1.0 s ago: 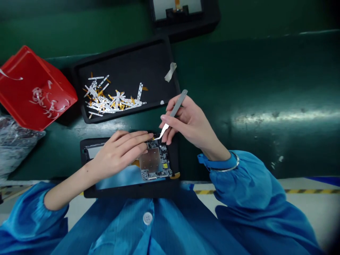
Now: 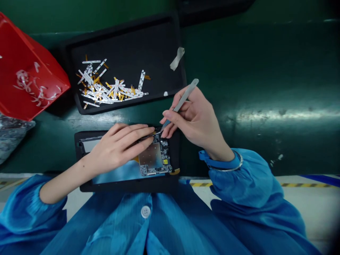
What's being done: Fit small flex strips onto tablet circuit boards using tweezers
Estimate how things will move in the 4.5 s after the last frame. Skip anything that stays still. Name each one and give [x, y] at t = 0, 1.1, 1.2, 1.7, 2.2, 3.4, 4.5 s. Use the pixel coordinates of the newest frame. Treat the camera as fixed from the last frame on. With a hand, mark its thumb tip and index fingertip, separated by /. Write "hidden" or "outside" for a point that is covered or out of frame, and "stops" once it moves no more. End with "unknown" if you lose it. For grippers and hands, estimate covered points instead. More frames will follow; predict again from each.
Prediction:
metal tweezers: [180, 104] [196, 182] [195, 180] [191, 186] [187, 192] [169, 196] [167, 183]
tablet with exposed circuit board: [127, 160] [124, 163] [124, 161] [122, 167] [121, 166] [120, 163] [120, 163]
left hand: [143, 145]/[153, 140] [166, 176]/[158, 166] [169, 178]/[161, 169] [163, 171]/[162, 173] stops
right hand: [160, 116]/[172, 108] [180, 177]/[185, 178] [176, 177]/[182, 175] [174, 183]/[167, 183] [171, 179]/[180, 184] [168, 180]/[163, 180] [168, 179]/[163, 180]

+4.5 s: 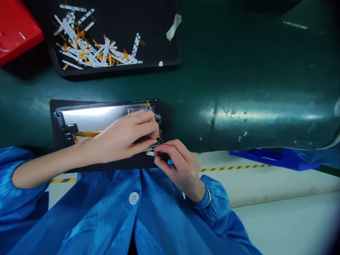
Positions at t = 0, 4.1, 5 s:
metal tweezers: [158, 155] hidden [121, 16]
tablet with exposed circuit board: [108, 135] outside outside
tablet with exposed circuit board: hidden [102, 110] [109, 138]
left hand: [155, 140]/[153, 143] outside/[98, 4] [89, 18]/[91, 44]
right hand: [159, 152]/[154, 153] [176, 48]/[164, 55] [105, 32]/[110, 29]

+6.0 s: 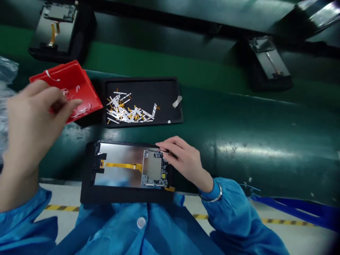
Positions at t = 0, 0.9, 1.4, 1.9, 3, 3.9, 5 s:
small white flex strip with orange tab: [158, 145] [156, 143] [163, 147] stops
right hand: [165, 149]/[158, 148] [169, 151]/[158, 145] [176, 130]/[179, 135] [174, 134]/[179, 131] [173, 131]/[177, 129] [174, 133]/[180, 132] [176, 136]/[182, 133]

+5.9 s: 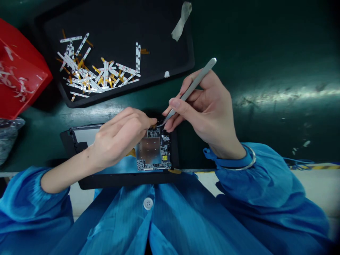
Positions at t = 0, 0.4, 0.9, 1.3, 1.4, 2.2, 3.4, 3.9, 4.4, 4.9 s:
metal tweezers: [188, 92] [187, 93] [188, 93] [192, 96] [189, 97] [189, 95] [187, 95] [188, 95] [198, 90] [214, 190]
tablet with exposed circuit board: [121, 152] [121, 153] [121, 154] [120, 160] [120, 160] [120, 154] [119, 155] [119, 155] [119, 158] [117, 159]
left hand: [146, 128]/[154, 133] [146, 127]/[154, 131] [149, 130]/[160, 133] [133, 135]/[144, 128] [131, 134]/[143, 129] [145, 147]/[154, 138] [143, 148]/[153, 135] [144, 147]/[153, 133] [141, 145]/[147, 137] [162, 176]/[153, 160]
right hand: [169, 104]/[179, 94] [167, 103]/[181, 95] [166, 102]/[181, 95] [169, 104]/[190, 96] [168, 105]/[191, 96] [167, 105]/[181, 93] [163, 102]/[181, 97] [164, 104]/[182, 97] [177, 91]/[192, 92] [190, 183]/[195, 183]

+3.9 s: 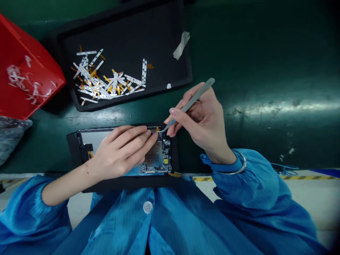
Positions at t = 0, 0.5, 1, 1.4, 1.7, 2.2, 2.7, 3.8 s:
metal tweezers: [189, 105] [197, 101] [212, 192] [193, 189] [185, 193] [174, 200] [171, 198] [165, 194]
tablet with exposed circuit board: [124, 157] [124, 159] [121, 160] [120, 163] [116, 165] [115, 161] stops
left hand: [147, 149]/[156, 137] [145, 147]/[151, 140] [164, 178]/[155, 163] [165, 172]/[156, 169] [163, 171]/[157, 170] [162, 168]/[156, 168] stops
right hand: [168, 111]/[183, 106] [181, 102]/[192, 103] [190, 185]/[194, 185] [174, 178]/[177, 181] [172, 183]/[163, 182] [168, 181]/[156, 178] [166, 178]/[161, 180] [163, 178]/[162, 183]

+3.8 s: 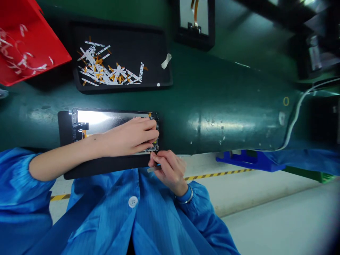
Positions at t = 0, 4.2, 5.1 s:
metal tweezers: [155, 169] [332, 66] [187, 63]
tablet with exposed circuit board: [110, 139] outside outside
tablet with exposed circuit board: [195, 14] hidden [109, 149]
left hand: [154, 144]/[149, 145] outside [122, 104]/[123, 106]

